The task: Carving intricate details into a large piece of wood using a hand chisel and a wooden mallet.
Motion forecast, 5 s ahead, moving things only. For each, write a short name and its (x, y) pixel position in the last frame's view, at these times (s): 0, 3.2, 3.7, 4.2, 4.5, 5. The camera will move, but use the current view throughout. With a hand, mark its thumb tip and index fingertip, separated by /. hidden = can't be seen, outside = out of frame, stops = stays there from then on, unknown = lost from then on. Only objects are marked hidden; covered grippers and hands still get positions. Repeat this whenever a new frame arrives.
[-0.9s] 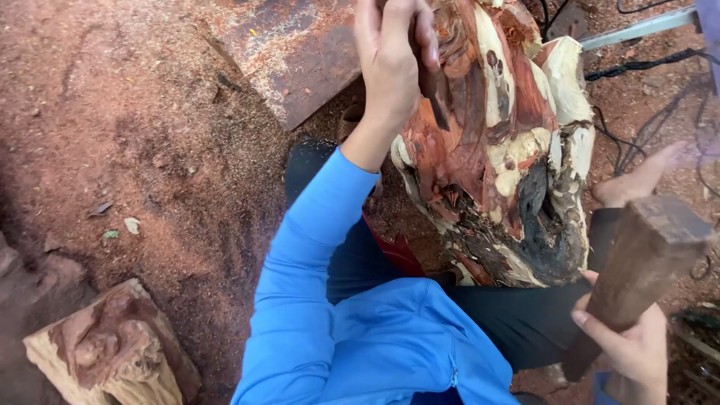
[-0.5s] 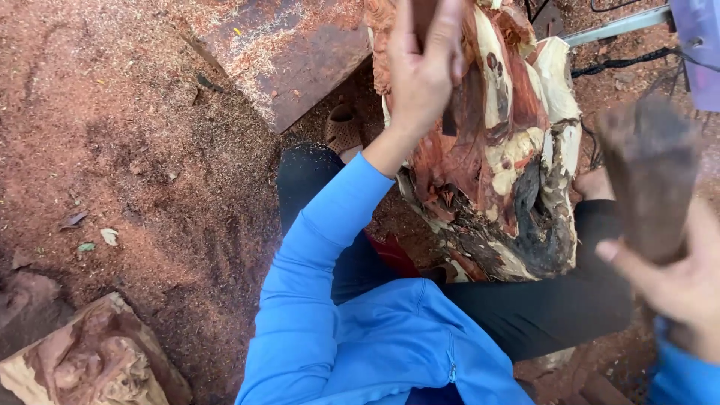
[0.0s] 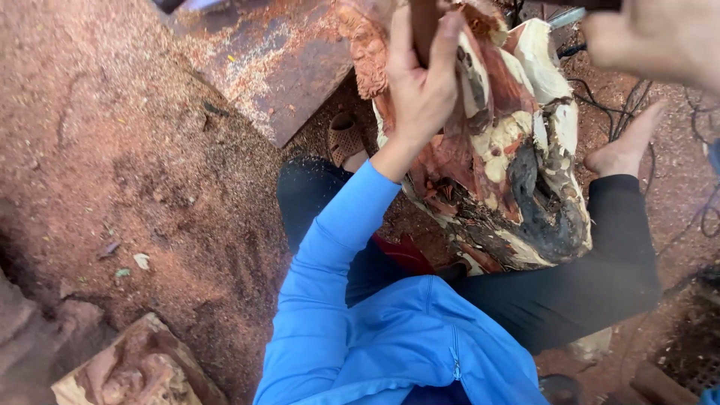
wood-handled chisel: (428, 45) (464, 373) (512, 176) (458, 144) (450, 158) (455, 152)
dark wooden mallet: (585, 3) (538, 186) (575, 215) (625, 253) (619, 246) (576, 252)
left hand: (449, 22)/outside (528, 354)/(520, 333) (561, 212)/(555, 203) (520, 160)/(478, 168) (505, 177)/(467, 180) (510, 164)/(482, 171)
right hand: (605, 24)/(613, 42) (540, 223)/(571, 186) unknown

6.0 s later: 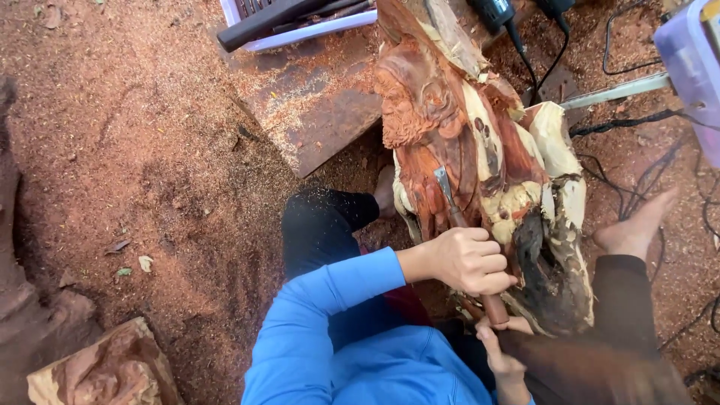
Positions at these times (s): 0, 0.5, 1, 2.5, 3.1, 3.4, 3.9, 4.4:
wood-handled chisel: (470, 247) (465, 237) (461, 251) (457, 229) (460, 227) (458, 218) stops
dark wooden mallet: (579, 366) (531, 342) (536, 349) (570, 347) (565, 334) (562, 323) (565, 330) (571, 334)
left hand: (515, 275)/(495, 273) (505, 265)/(485, 267) (504, 289)/(481, 284) (484, 276)/(467, 270) (485, 275)/(474, 266) (489, 263)/(471, 261) (492, 286)/(474, 260) (498, 253)/(478, 253)
right hand: (484, 331)/(490, 323) (451, 311)/(458, 311) (490, 335)/(492, 317) (591, 301)/(602, 307) (590, 285)/(600, 295) (592, 288)/(603, 293) (598, 286)/(610, 294) (601, 279)/(612, 285)

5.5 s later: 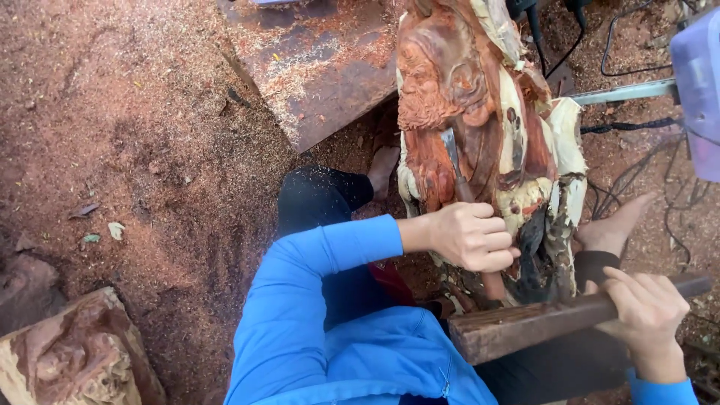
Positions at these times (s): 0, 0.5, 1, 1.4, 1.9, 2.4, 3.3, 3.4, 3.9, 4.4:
wood-handled chisel: (470, 214) (467, 214) (422, 233) (279, 168) (270, 186) (273, 185) (281, 173) (280, 173) (275, 178) (329, 132)
dark wooden mallet: (568, 317) (554, 320) (577, 325) (558, 287) (553, 279) (557, 271) (542, 272) (543, 271) (553, 267) (554, 255)
left hand: (519, 252)/(491, 248) (510, 249)/(479, 248) (474, 282)/(450, 252) (287, 159)/(275, 175) (289, 162)/(278, 184) (292, 162)/(282, 183) (294, 154)/(286, 172) (295, 154)/(287, 173) (295, 157)/(285, 176) (337, 151)/(342, 124)
right hand: (594, 277)/(609, 286) (587, 276)/(599, 282) (614, 280)/(635, 287) (588, 306)/(608, 309) (576, 306)/(596, 303) (576, 289)/(600, 279) (558, 303)/(586, 284) (558, 304)/(586, 284) (555, 304)/(582, 274) (557, 288)/(578, 257)

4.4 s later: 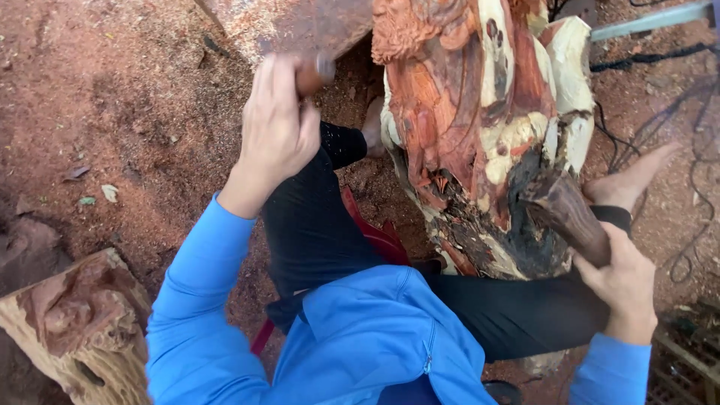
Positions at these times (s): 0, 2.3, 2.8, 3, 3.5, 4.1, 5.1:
wood-handled chisel: (297, 83) (467, 56) (479, 60) (484, 67) (472, 76) (455, 54) outside
dark wooden mallet: (576, 223) hidden hidden hidden (574, 48) (514, 10) (527, 206)
left hand: (309, 107)/(310, 73) (489, 71)/(493, 26) (502, 74)/(510, 3) (504, 93)/outside (492, 94)/(500, 46) (472, 70)/(475, 42) outside

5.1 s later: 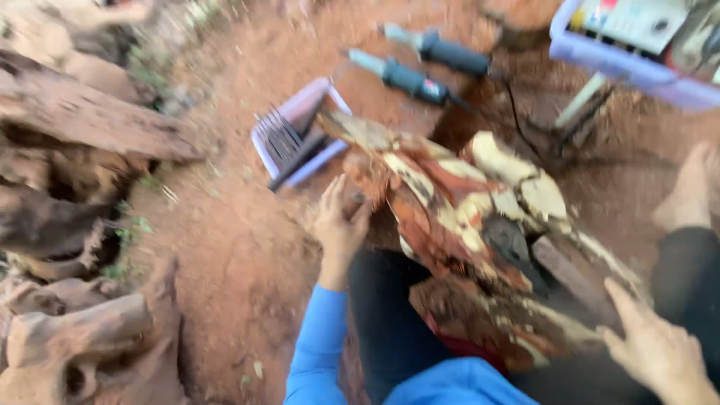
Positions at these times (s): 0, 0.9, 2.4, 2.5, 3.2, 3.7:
wood-handled chisel: (350, 206) (389, 233) (398, 244) (400, 244) (404, 245) (394, 244)
dark wooden mallet: (579, 281) (551, 255) (548, 305) (549, 305) (554, 322) (583, 369)
left hand: (367, 201)/(343, 177) (420, 236)/(422, 209) (406, 236)/(408, 210) (412, 240)/(408, 211) (411, 237)/(413, 212) (416, 243)/(405, 214)
right hand: (608, 337)/(616, 282) (649, 176)/(671, 158) (570, 358)/(573, 314) (574, 359)/(577, 314) (579, 379)/(589, 333) outside/(587, 394)

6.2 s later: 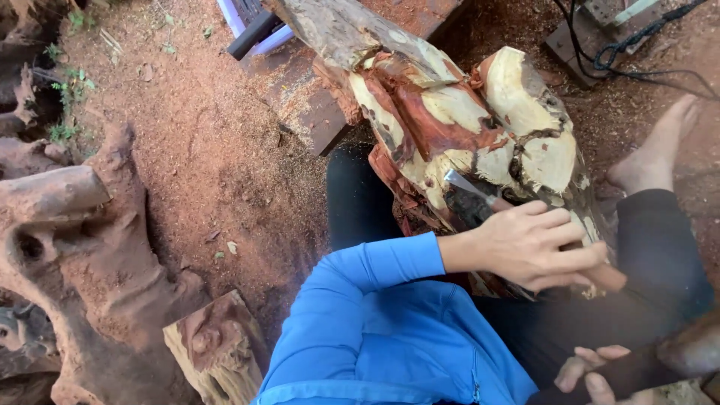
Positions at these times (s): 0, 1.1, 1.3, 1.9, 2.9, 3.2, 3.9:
wood-handled chisel: (534, 228) (508, 260) (502, 260) (344, 171) (350, 131) (422, 231) (385, 161)
dark wooden mallet: (641, 369) (632, 339) (647, 331) (517, 255) (503, 247) (502, 239) (510, 234)
left hand: (590, 282)/(604, 255) (578, 321)/(537, 297) (551, 319)/(538, 300) (369, 157)/(349, 142) (388, 117)/(351, 82) (443, 237)/(475, 196) (408, 157)/(381, 163)
right hand: (595, 380)/(605, 350) (559, 365)/(564, 337) (564, 359)/(569, 338) (487, 315)/(495, 303) (482, 306)/(510, 279) (483, 296)/(505, 273) (489, 288)/(509, 269)

